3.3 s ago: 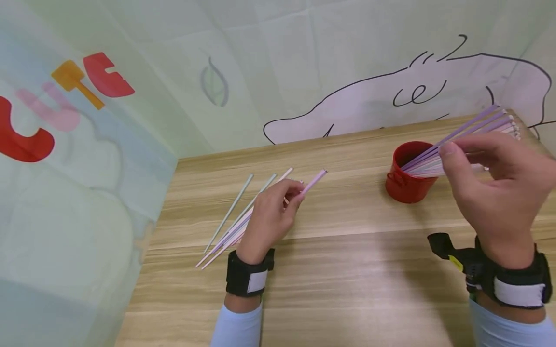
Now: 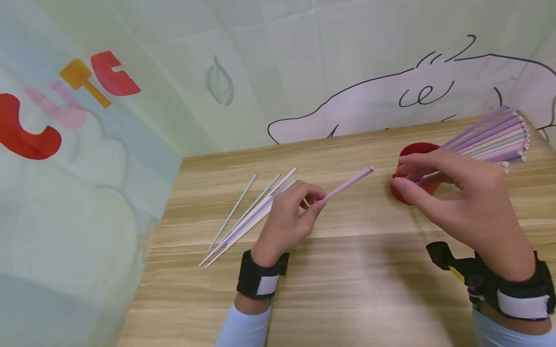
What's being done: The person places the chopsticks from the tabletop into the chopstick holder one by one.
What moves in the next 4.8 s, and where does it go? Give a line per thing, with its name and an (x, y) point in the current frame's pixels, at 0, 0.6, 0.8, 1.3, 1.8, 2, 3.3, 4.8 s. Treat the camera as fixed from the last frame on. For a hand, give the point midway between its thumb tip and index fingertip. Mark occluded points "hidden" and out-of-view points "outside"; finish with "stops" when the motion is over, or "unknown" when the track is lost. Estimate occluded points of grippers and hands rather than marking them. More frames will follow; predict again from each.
pink chopstick: (325, 200) (354, 199) (382, 185) (472, 152) (466, 157) (463, 159) hidden hidden
pale pink chopstick: hidden hidden hidden (243, 234) (243, 235) (243, 235) (269, 216) (393, 171)
left hand: (314, 200) (324, 204) (305, 194) (262, 203) (262, 208) (261, 208) (288, 190) (299, 192)
right hand: (387, 177) (372, 190) (399, 174) (507, 134) unknown

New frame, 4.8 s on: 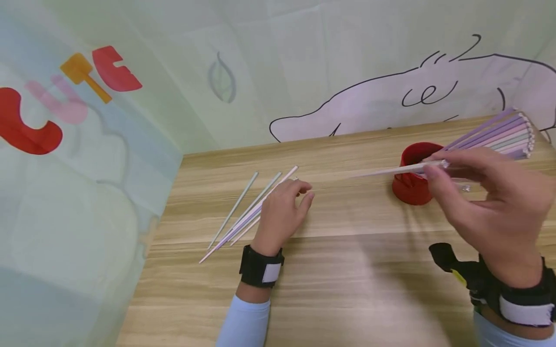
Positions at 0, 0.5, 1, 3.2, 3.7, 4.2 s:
cream chopstick: (264, 214) (266, 213) (272, 216) hidden (410, 161) (410, 161)
pale green chopstick: (259, 211) (259, 211) (259, 211) (260, 212) (269, 217) (279, 219)
left hand: (300, 191) (270, 203) (270, 205) (260, 206) (264, 209) (280, 211)

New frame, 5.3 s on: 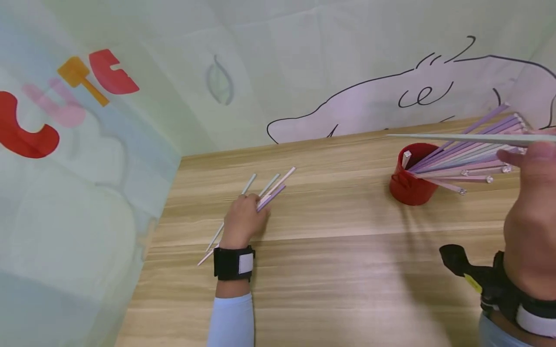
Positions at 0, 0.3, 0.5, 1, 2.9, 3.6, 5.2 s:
pale green chopstick: (392, 177) (457, 153) (432, 158) hidden hidden hidden hidden
purple chopstick: (249, 219) (250, 218) (252, 219) (262, 212) (456, 155) (413, 165) (413, 165)
pale pink chopstick: (236, 230) (236, 230) (236, 230) (236, 230) (242, 237) (267, 213) hidden
pale pink chopstick: (259, 205) (259, 205) (259, 205) (259, 205) (259, 205) (259, 205) (272, 206)
left hand: (257, 202) (252, 207) (253, 210) (258, 204) (263, 214) (285, 193) (272, 204)

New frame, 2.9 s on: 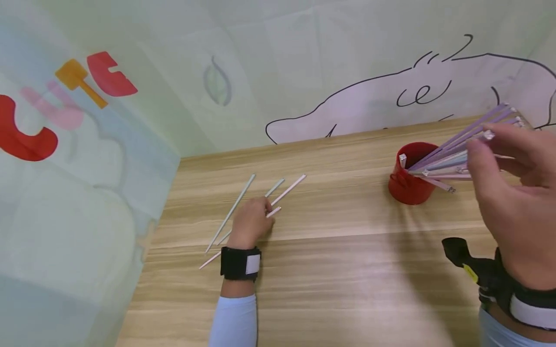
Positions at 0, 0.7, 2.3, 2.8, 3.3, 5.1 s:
purple chopstick: (452, 154) (409, 163) stops
pale pink chopstick: (241, 238) (265, 214) hidden hidden hidden hidden
pale pink chopstick: (269, 207) (269, 207) (270, 206) (276, 218) (317, 197) hidden
pale green chopstick: (250, 212) (250, 212) (250, 212) (250, 212) (250, 212) (260, 218)
left hand: (262, 214) (283, 193) (271, 205) (272, 211) (306, 200) (255, 210)
right hand: (454, 137) (411, 165) unknown

